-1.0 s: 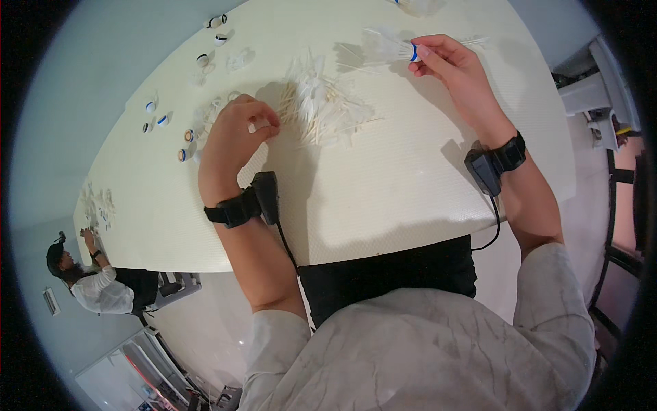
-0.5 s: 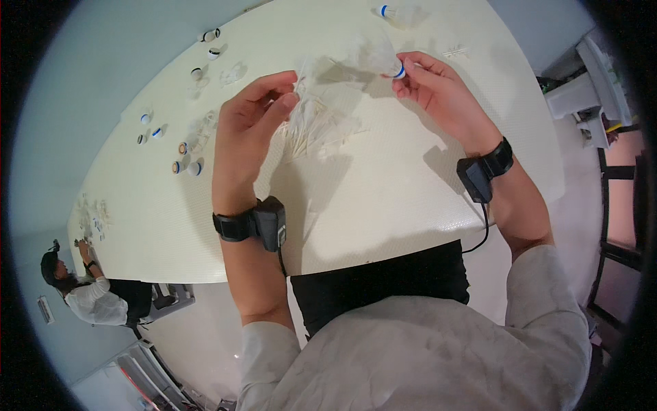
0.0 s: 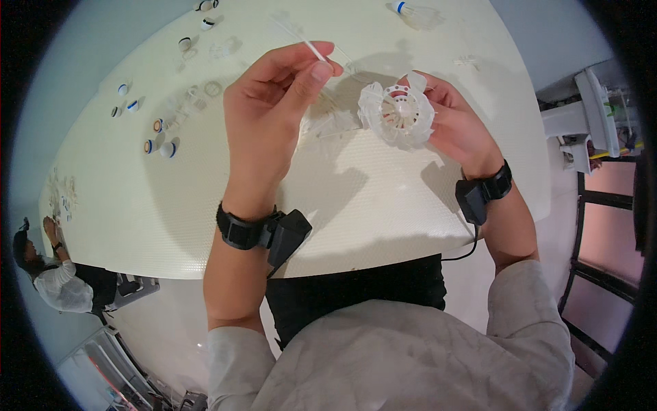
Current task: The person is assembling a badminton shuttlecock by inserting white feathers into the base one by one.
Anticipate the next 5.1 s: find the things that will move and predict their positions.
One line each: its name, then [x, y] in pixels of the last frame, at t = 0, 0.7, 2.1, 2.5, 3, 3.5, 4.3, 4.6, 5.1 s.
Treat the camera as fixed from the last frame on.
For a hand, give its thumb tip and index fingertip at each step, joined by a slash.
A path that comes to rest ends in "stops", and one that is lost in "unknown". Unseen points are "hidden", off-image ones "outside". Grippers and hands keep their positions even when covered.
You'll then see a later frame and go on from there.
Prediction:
partly assembled shuttlecock with blue band: [396, 112] [387, 122] [382, 124] [386, 125] [385, 120] [387, 123] [404, 139] [410, 138] [414, 134]
single white feather: [306, 42] [335, 57] [331, 75] [332, 73] [338, 81] [346, 85] [367, 120] [374, 113] [370, 109]
left hand: [323, 71]/[322, 54] [354, 90]/[345, 75] [355, 101]/[354, 91] [354, 100]/[355, 90] [358, 100]/[351, 94] [363, 105]/[357, 94] [369, 128]/[370, 111] [369, 127]/[369, 111] [368, 120]/[374, 105]
right hand: [419, 92]/[391, 92] [409, 100]/[382, 104] [409, 104]/[385, 105] [410, 106]/[387, 107] [410, 105]/[389, 107] [412, 102]/[389, 104] [418, 108]/[396, 104] [420, 110]/[398, 103] [419, 104]/[397, 99]

